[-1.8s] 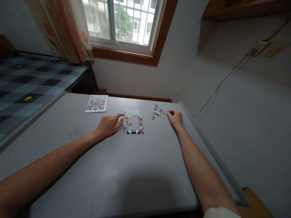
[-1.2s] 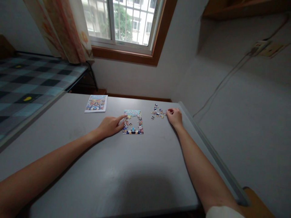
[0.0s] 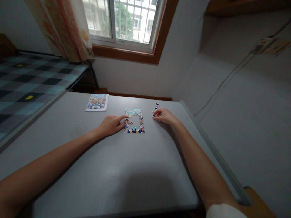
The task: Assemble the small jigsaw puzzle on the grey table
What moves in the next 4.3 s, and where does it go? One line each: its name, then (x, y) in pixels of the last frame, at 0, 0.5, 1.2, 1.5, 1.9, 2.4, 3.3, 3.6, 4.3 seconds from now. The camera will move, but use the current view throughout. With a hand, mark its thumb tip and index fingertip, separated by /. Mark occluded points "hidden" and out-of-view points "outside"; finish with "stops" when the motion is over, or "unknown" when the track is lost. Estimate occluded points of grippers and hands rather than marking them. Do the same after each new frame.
right hand: (153, 119)/(154, 117) (153, 119)/(156, 119) (157, 116)/(156, 117) (156, 120)/(154, 120) (156, 120)/(155, 120) (160, 115)/(160, 115) (171, 112)/(169, 111) stops

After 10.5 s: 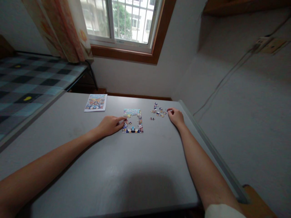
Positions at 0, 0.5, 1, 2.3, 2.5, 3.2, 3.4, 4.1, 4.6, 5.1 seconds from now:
orange multicoloured puzzle piece: hidden hidden hidden hidden hidden (162, 112) (161, 110) (147, 109) stops
right hand: (170, 112)/(167, 111) (170, 112)/(167, 111) (169, 112)/(167, 111) (169, 112)/(167, 111) (169, 110)/(168, 109) (161, 112)/(163, 111) (160, 112)/(161, 108) (148, 111)/(149, 110) stops

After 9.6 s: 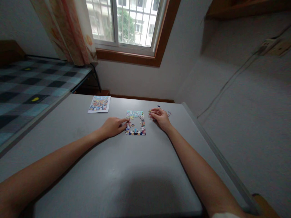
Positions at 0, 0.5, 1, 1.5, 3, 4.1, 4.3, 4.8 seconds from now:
left hand: (127, 125)/(129, 122) (127, 125)/(129, 122) (127, 125)/(129, 122) (127, 125)/(128, 122) (127, 125)/(129, 122) (127, 125)/(121, 129) stops

